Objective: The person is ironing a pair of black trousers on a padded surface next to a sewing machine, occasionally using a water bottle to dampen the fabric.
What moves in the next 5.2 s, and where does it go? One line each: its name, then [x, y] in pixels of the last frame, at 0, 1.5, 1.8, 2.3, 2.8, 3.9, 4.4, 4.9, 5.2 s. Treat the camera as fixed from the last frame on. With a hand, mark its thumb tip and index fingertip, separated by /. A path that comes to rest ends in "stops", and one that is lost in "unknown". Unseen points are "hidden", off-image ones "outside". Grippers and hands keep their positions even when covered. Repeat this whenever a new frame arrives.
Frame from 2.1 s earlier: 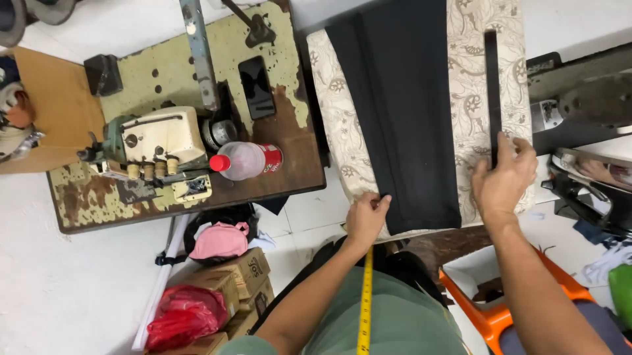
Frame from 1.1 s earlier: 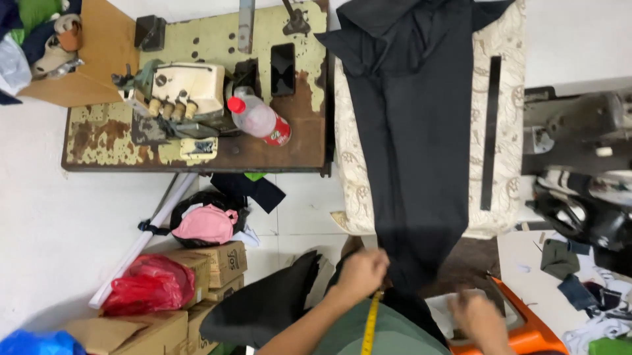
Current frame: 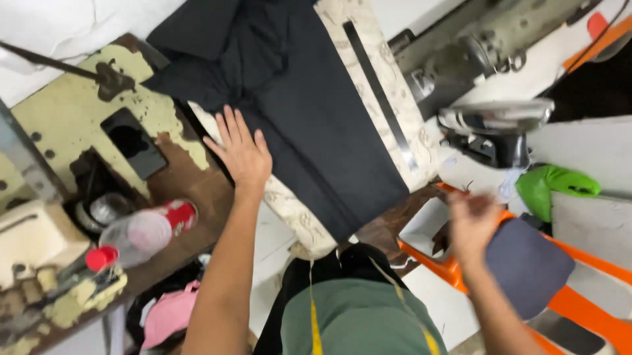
black and chrome clothes iron: [496, 130] [315, 159] [296, 134] [293, 128] [294, 124] [312, 150] [349, 195] [320, 162] [364, 217]
left hand: [260, 131]/[237, 110] [236, 75]/[235, 70] [230, 69]/[229, 65] [206, 66]/[196, 59] [222, 145]/[217, 136] [249, 86]/[237, 74] [245, 84]/[236, 73] [250, 86]/[233, 71] [243, 85]/[234, 74]
right hand: [453, 196]/[471, 196] [293, 158]/[308, 134] [269, 131]/[286, 108] [259, 120]/[278, 102] [256, 116]/[278, 94] [282, 149]/[300, 132] [327, 200]/[341, 177] [294, 161]/[313, 146] [349, 232]/[363, 206]

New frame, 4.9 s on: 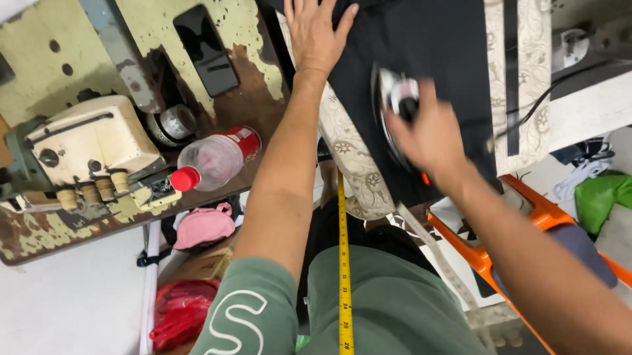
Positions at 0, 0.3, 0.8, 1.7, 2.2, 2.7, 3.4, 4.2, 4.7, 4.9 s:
long metal ruler: [512, 69] [512, 69] [512, 69] [512, 69] [512, 69] [496, 55] [446, 84] [387, 118] [395, 136] [395, 136]
black and chrome clothes iron: [400, 116] [428, 189] [383, 83] [401, 135] [396, 124] [404, 143] [383, 76] [614, 166] [620, 133] [620, 133]
left hand: [352, 3]/outside outside outside outside outside [497, 21]/[512, 15] unknown
right hand: [389, 112]/[414, 97] [420, 203]/[443, 179] [370, 75]/[397, 56] [388, 140]/[417, 120] [386, 130]/[412, 109] [390, 148]/[414, 128] [374, 73]/[403, 59] outside/[628, 179] [625, 164]/outside [544, 201]/[581, 192]

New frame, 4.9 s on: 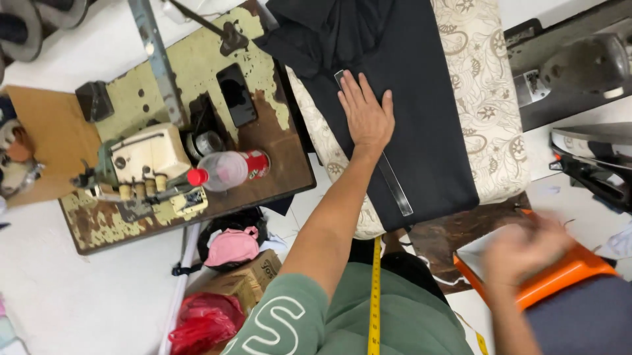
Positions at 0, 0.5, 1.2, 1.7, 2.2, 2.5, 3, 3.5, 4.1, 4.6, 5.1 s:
black trousers: [400, 94] [400, 94] [400, 94] [400, 94] [383, 85] [364, 89] [350, 96] [380, 141] [379, 117] [328, 38] [361, 47]
long metal ruler: [381, 160] hidden hidden [501, 168] [494, 85] stops
left hand: [388, 93]/[360, 74] [398, 83]/[366, 65] [405, 106]/[368, 87] [457, 260]/[465, 244] outside outside [290, 8]/[304, 7] [376, 31]/[374, 44] [321, 25]/outside [314, 133]/[284, 146] [407, 204]/[411, 203]
right hand: [516, 223]/[544, 213] [388, 156]/[389, 145] [393, 190]/[394, 168] [492, 235]/[508, 210] [405, 214]/[409, 192] [381, 254]/[376, 229] [404, 271]/[405, 250] [468, 288]/[468, 283] [366, 198]/[421, 175] outside [414, 187]/[408, 190]

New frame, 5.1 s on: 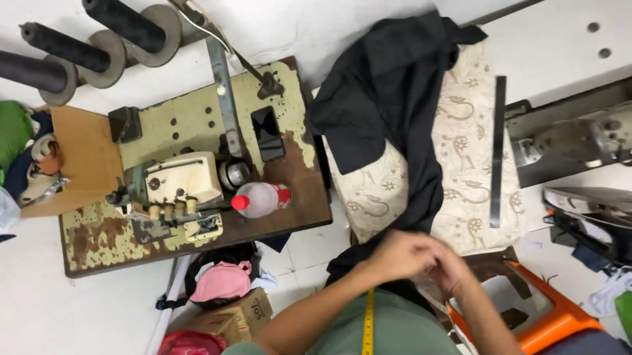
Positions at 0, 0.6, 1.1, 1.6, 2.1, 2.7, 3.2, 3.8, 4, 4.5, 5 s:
black trousers: [395, 108] [416, 136] [422, 152] [402, 148] [386, 145] [401, 141] [394, 168] [391, 153] [390, 138] [386, 120] [386, 119]
left hand: [434, 244]/[437, 244] [391, 181]/[398, 180] [350, 111]/[379, 100] [348, 58]/[347, 63] [349, 93]/[340, 86] [417, 244]/[419, 238] [419, 317]/[408, 307] [334, 117]/[326, 127] [334, 85]/[327, 96] [317, 84]/[312, 90] [314, 85]/[315, 90]
right hand: [430, 231]/[423, 234] [484, 291]/[485, 281] [463, 269]/[455, 265] [448, 252]/[442, 258] [427, 229]/[434, 221] [425, 251]/[428, 223] [458, 315]/[445, 296] [452, 130]/[441, 143] [430, 69]/[410, 76] [428, 44]/[429, 49] [429, 42]/[440, 47]

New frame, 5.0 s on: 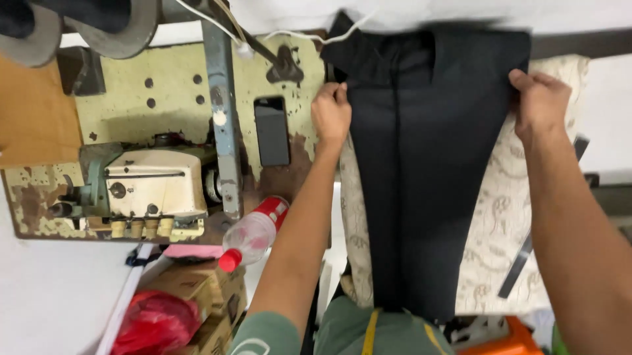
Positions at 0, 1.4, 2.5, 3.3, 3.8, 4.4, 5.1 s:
black trousers: [425, 163] [420, 179] [411, 203] stops
plastic bottle with red cap and label: [255, 233] [255, 233] [260, 237] [429, 153] [425, 161] [421, 136] [432, 137]
left hand: [344, 88]/[343, 91] [388, 89]/[394, 94] [326, 151]/[326, 131] [404, 128]/[398, 95] [397, 146]/[401, 125] [399, 145]/[399, 129] [399, 142]/[402, 122]
right hand: [513, 75]/[527, 90] [429, 107]/[440, 77] [266, 274]/[237, 220] [422, 136]/[424, 119] [399, 135]/[404, 152] [400, 103]/[404, 124] [407, 113]/[417, 115]

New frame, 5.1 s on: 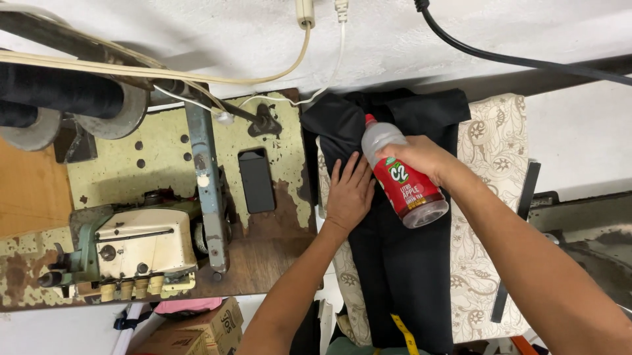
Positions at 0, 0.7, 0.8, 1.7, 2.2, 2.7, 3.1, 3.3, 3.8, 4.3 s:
plastic bottle with red cap and label: [403, 173] [417, 203] [413, 201] [430, 264] [438, 311] outside outside outside outside [257, 299]
left hand: [375, 180]/[375, 162] [362, 159]/[367, 138] [359, 151]/[367, 132] [369, 209]/[383, 194] [374, 244]/[388, 232] [381, 280]/[395, 268] [385, 308]/[398, 296] [389, 328]/[400, 313] outside/[393, 348] [360, 257]/[346, 239]
right hand: [374, 156]/[386, 156] [386, 190]/[400, 182] [385, 190]/[398, 182] [400, 258]/[413, 244] [409, 302]/[422, 283] outside/[432, 331] outside outside outside/[361, 346] [306, 297]/[307, 259]

